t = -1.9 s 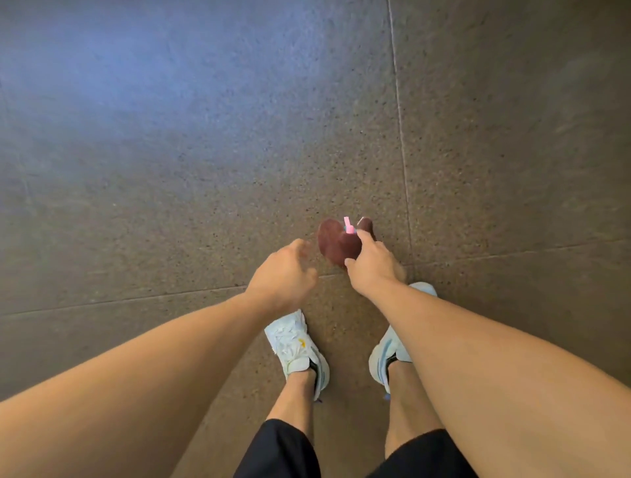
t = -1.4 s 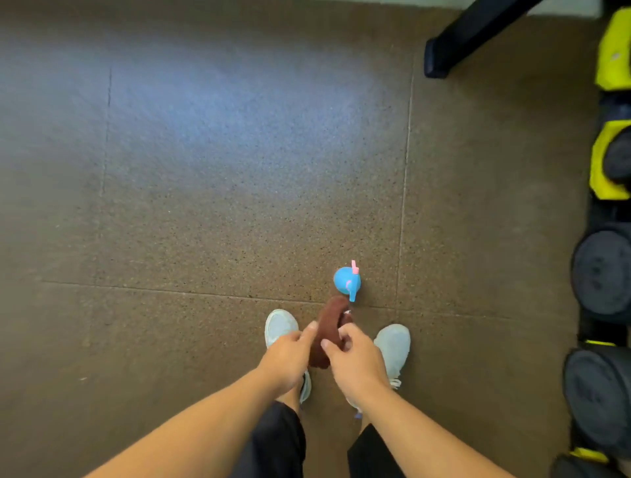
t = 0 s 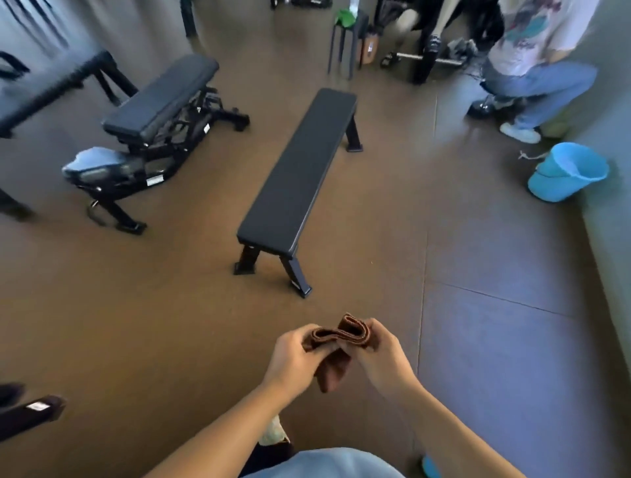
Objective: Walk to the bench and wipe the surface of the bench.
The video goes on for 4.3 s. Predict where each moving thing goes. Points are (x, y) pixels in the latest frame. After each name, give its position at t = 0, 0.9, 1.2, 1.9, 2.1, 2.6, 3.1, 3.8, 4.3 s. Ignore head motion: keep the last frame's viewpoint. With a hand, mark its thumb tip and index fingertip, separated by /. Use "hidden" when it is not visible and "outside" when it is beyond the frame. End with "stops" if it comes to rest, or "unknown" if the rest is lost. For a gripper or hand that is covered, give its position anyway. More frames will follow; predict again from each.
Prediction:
brown towel: (338, 350) (261, 223) (270, 148) (260, 156) (241, 131) (264, 152) (266, 207) (250, 214) (248, 218)
left hand: (335, 345)/(333, 343) (263, 213)/(265, 217) (238, 214)/(253, 237) (249, 198)/(244, 182) (265, 158)/(251, 141) (249, 193)/(244, 189) (275, 232)/(265, 226) (246, 230)/(240, 239) (250, 233)/(238, 241)
right hand: (342, 351)/(349, 339) (268, 228)/(271, 228) (265, 158)/(260, 159) (274, 140)/(268, 143) (243, 143)/(237, 141) (265, 157)/(261, 158) (283, 222)/(272, 218) (252, 233)/(239, 225) (246, 237)/(232, 231)

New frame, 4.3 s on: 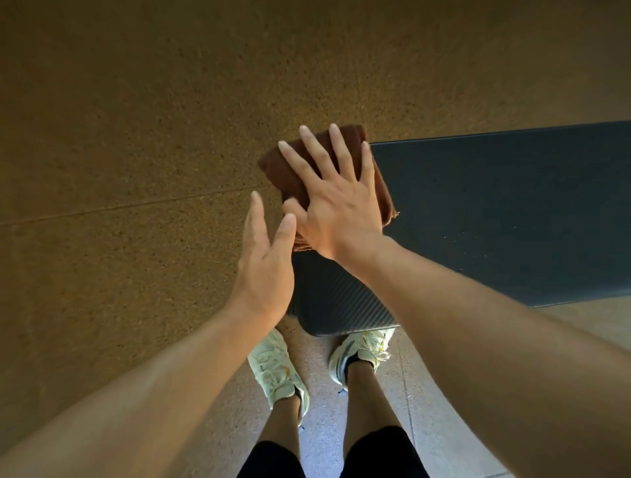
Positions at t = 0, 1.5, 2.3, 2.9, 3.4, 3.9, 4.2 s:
brown towel: (328, 182) (450, 285) (390, 196) (509, 267) (541, 290) (563, 244) (566, 193)
left hand: (289, 213)/(256, 186) (349, 292)/(323, 193) (333, 326)/(269, 264) (415, 312)/(419, 245) (457, 310)/(447, 218) stops
right hand: (288, 194)/(289, 143) (430, 320)/(414, 265) (367, 207)/(359, 154) (489, 271)/(492, 223) (515, 316)/(520, 263) (530, 256)/(547, 202) (539, 199)/(544, 154)

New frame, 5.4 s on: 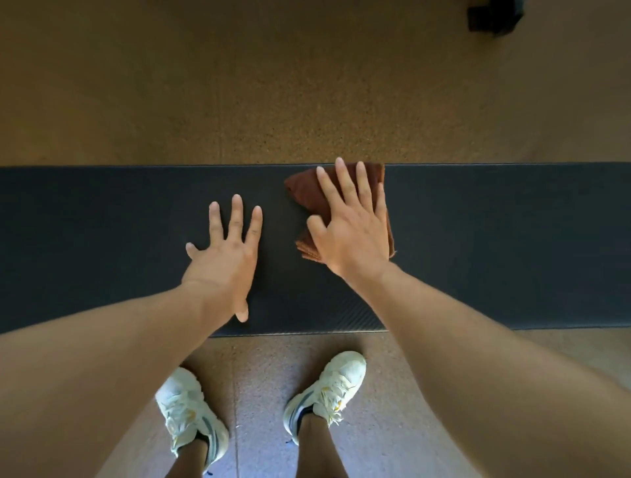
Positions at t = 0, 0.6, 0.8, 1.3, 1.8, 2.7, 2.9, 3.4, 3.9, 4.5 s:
brown towel: (340, 209) (364, 190) (235, 221) (212, 193) (384, 303) (488, 203) (493, 312) (451, 270) (357, 232) (550, 189)
left hand: (246, 319)/(253, 206) (252, 311)/(249, 207) (194, 308)/(155, 250) (125, 327)/(102, 281) (322, 283)/(297, 237) (433, 311)/(389, 218) (435, 311)/(390, 218) (426, 320)/(395, 238) (334, 359)/(293, 305) (495, 333)/(490, 271)
right hand: (315, 214)/(323, 168) (345, 184)/(368, 150) (209, 229)/(209, 184) (178, 190)/(194, 153) (369, 315)/(366, 273) (460, 221)/(471, 173) (488, 352)/(476, 297) (430, 287)/(431, 241) (329, 243)/(330, 197) (532, 176)/(548, 146)

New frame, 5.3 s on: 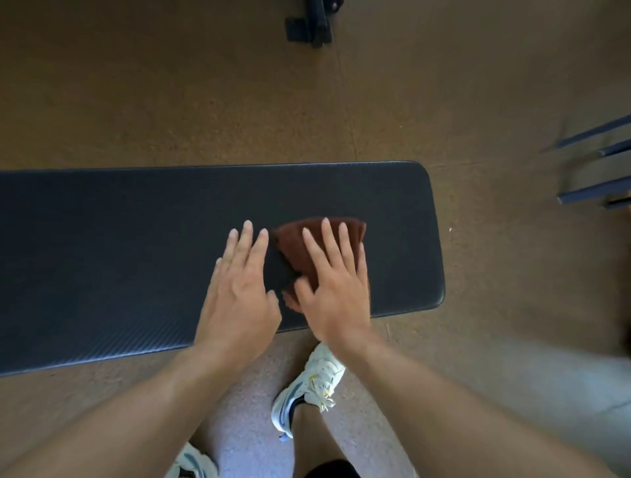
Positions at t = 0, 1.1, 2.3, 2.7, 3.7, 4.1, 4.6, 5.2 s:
brown towel: (320, 258) (402, 179) (341, 277) (328, 275) (395, 264) (378, 234) (408, 235) (147, 264)
left hand: (270, 284)/(258, 221) (329, 303)/(329, 193) (331, 289)/(340, 258) (350, 291)/(341, 259) (312, 249)/(302, 188) (306, 300)/(292, 195) (305, 299)/(292, 195) (132, 276)/(131, 224)
right hand: (301, 276)/(308, 230) (385, 166)/(395, 141) (328, 279)/(305, 266) (329, 289)/(295, 283) (457, 233)/(500, 227) (355, 221)/(394, 196) (403, 237)/(405, 199) (107, 289)/(115, 239)

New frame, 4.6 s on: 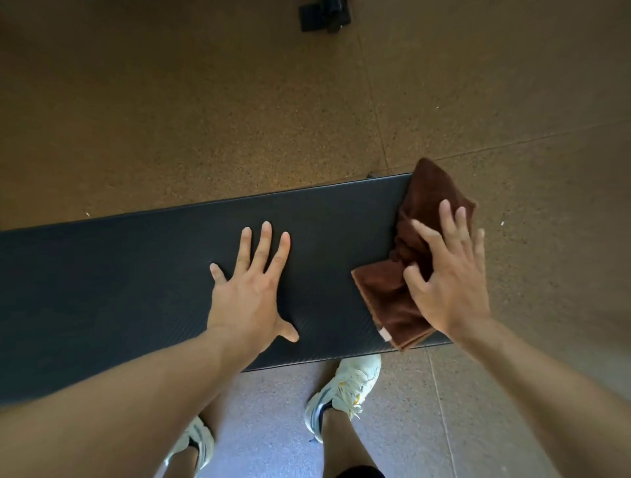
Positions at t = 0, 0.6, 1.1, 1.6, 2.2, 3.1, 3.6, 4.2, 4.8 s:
brown towel: (419, 261) (150, 306) (236, 260) (413, 296) (184, 304) (185, 268) (263, 333) outside outside
left hand: (303, 334)/(281, 229) (126, 328)/(123, 278) (179, 306)/(172, 248) (249, 346)/(225, 236) (111, 315)/(82, 251) (61, 355)/(24, 259) (61, 356)/(24, 261) outside outside
right hand: (412, 264)/(416, 218) (119, 330)/(123, 284) (212, 234)/(229, 196) (437, 263)/(476, 252) (146, 298)/(183, 262) (163, 250)/(183, 208) (243, 314)/(289, 312) outside outside

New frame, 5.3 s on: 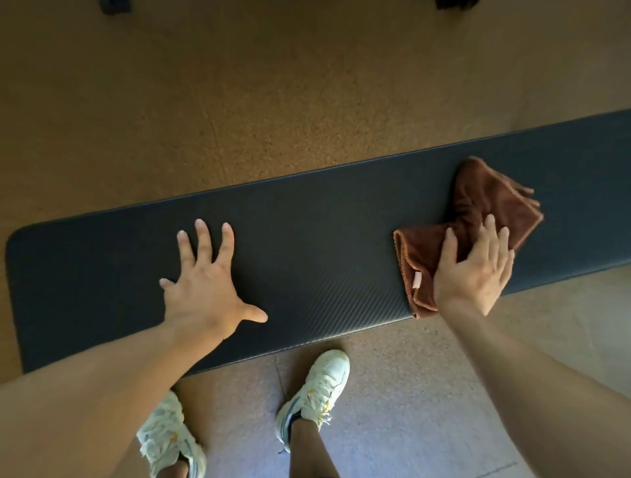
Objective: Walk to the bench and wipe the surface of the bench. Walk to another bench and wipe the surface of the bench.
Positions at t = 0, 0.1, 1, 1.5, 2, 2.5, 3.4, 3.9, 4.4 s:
brown towel: (466, 237) (471, 255) (34, 286) (90, 344) (352, 346) hidden hidden hidden hidden
left hand: (270, 315)/(222, 219) (272, 313)/(222, 217) outside (14, 416)/(6, 369) outside/(98, 444) unknown
right hand: (457, 233)/(485, 223) (455, 250)/(486, 248) outside/(7, 241) (121, 401)/(77, 372) (336, 385)/(333, 344) unknown

